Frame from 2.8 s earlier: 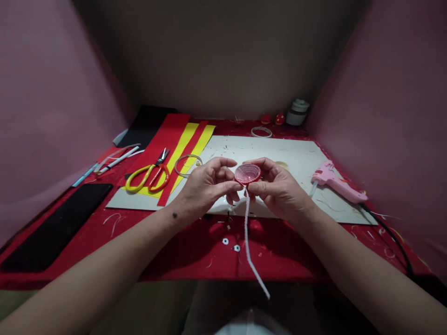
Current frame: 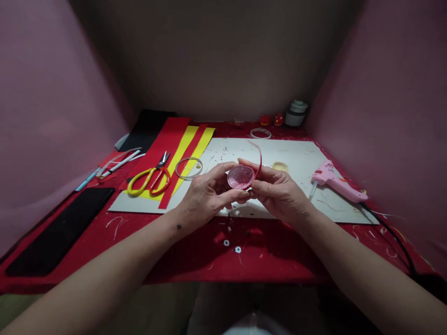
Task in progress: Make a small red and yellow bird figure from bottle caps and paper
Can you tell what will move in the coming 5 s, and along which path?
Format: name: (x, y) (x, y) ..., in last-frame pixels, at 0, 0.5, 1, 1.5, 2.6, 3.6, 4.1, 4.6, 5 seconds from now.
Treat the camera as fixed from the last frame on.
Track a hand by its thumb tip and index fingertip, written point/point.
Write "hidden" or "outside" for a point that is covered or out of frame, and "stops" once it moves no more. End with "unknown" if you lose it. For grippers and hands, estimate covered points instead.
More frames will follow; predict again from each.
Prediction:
red bottle cap: (241, 177) (242, 177) (242, 176) (244, 182) (241, 199) stops
narrow red paper strip with white backing: (261, 160) (256, 159) (252, 158) (238, 169) (237, 199) stops
left hand: (249, 193)/(242, 170) (245, 192)/(246, 163) (247, 193)/(244, 168) (240, 187)/(246, 165) (236, 194)/(233, 194) (234, 192)/(231, 198) stops
right hand: (250, 182)/(241, 161) (250, 182)/(245, 162) (244, 188)/(247, 164) (239, 193)/(235, 178) (237, 207)/(230, 200) (241, 207)/(232, 200) stops

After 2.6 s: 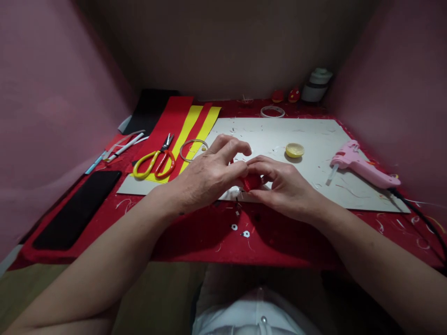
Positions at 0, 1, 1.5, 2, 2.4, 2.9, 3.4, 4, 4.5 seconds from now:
red bottle cap: (251, 181) (251, 182) (252, 182) (252, 182) (252, 182) (250, 180) (262, 154) (255, 161) (243, 178)
narrow red paper strip with white backing: (245, 182) (245, 184) (246, 184) (245, 184) (246, 184) (244, 181) (247, 174) (228, 150) (235, 148)
left hand: (245, 177)/(241, 177) (243, 174)/(239, 181) (242, 175)/(239, 181) (241, 174)/(239, 182) (245, 176)/(237, 182) (241, 170)/(235, 178) (231, 160)/(231, 168) (206, 137)/(207, 143) (208, 140)/(209, 146)
right hand: (246, 191)/(238, 183) (249, 191)/(240, 184) (251, 191)/(239, 183) (251, 191)/(240, 182) (251, 190)/(241, 184) (246, 192)/(242, 176) (270, 149)/(261, 144) (262, 156)/(259, 150) (264, 151)/(264, 141)

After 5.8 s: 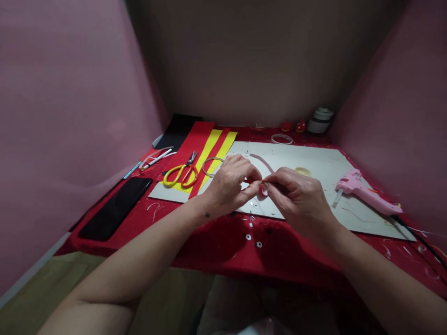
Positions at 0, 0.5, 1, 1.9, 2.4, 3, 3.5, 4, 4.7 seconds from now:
narrow red paper strip with white backing: (263, 162) (259, 174) (243, 202) (262, 143) (278, 144) (275, 144) (268, 150) (267, 152) hidden
scissors with yellow and orange handles: (184, 171) (184, 171) (184, 171) (184, 171) (205, 175) (239, 182) (250, 182) (250, 182) (246, 183)
left hand: (259, 180)/(256, 185) (256, 182)/(257, 186) (258, 187)/(258, 190) (199, 154)/(196, 151) unknown
right hand: (267, 183)/(262, 189) (264, 184)/(262, 192) (258, 186)/(259, 194) (274, 158)/(273, 162) (285, 156)/(285, 159) (285, 159)/(285, 162) (278, 167)/(278, 169) (277, 169)/(277, 171) (274, 166)/(273, 170)

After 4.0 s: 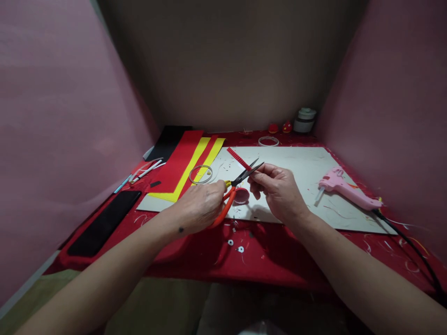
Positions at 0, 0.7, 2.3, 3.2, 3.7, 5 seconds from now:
narrow red paper strip with white backing: (240, 159) hidden (257, 179) (262, 167) (246, 187) (256, 185)
scissors with yellow and orange handles: (228, 189) (225, 190) (139, 147) (205, 194) (200, 194) (200, 194)
left hand: (226, 202)/(220, 201) (224, 199)/(217, 202) (157, 161)/(147, 158) (207, 185)/(201, 185) (258, 175)/(251, 176) (220, 166)/(221, 167)
right hand: (250, 175)/(250, 177) (248, 172)/(248, 176) (257, 167)/(254, 170) (261, 165)/(259, 160) (259, 165)/(258, 161) (248, 171)/(248, 174)

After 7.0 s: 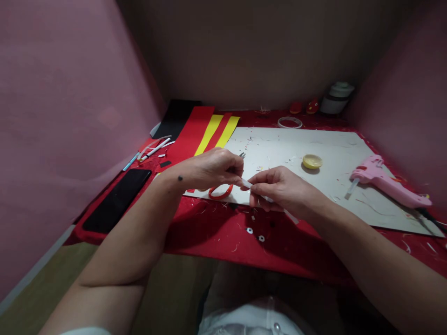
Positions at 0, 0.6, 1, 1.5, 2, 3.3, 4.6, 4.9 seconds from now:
narrow red paper strip with white backing: (270, 200) (269, 203) (269, 203) (288, 219) (290, 219) (273, 212) (269, 196) (272, 200)
scissors with yellow and orange handles: (221, 186) (221, 186) (221, 186) (221, 186) (221, 186) (221, 186) (181, 208) (200, 212)
left hand: (247, 189)/(239, 186) (242, 185)/(236, 186) (239, 183)/(235, 185) (238, 183)/(237, 185) (242, 183)/(240, 186) (218, 166)/(217, 168) (193, 234)/(177, 233) (202, 242)/(202, 237)
right hand: (248, 191)/(245, 196) (249, 195)/(246, 203) (248, 194)/(247, 202) (246, 189)/(247, 199) (246, 188)/(247, 199) (241, 184)/(241, 192) (245, 175)/(245, 173) (245, 177)/(241, 177)

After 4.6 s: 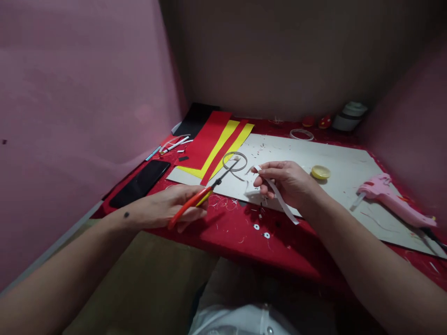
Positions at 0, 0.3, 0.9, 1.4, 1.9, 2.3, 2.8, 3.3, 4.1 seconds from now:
narrow red paper strip with white backing: (278, 195) (280, 200) (281, 202) (279, 203) (280, 204) (278, 199) (281, 196) (271, 197) (263, 196)
scissors with yellow and orange handles: (204, 193) (219, 199) (223, 201) (223, 200) (222, 198) (221, 198) (221, 204) (216, 206) (216, 206)
left hand: (209, 218)/(196, 216) (216, 226)/(216, 223) (222, 228)/(219, 222) (224, 220)/(218, 220) (233, 216)/(218, 220) (230, 216)/(215, 227) (220, 212)/(210, 216) (236, 189)/(228, 188) (243, 152)/(239, 162)
right hand: (258, 174)/(258, 173) (257, 176)/(254, 176) (255, 179)/(254, 181) (254, 181)/(254, 183) (253, 181)/(251, 183) (260, 172)/(255, 171) (266, 166)/(260, 165) (257, 177)/(253, 163) (250, 183)/(248, 188)

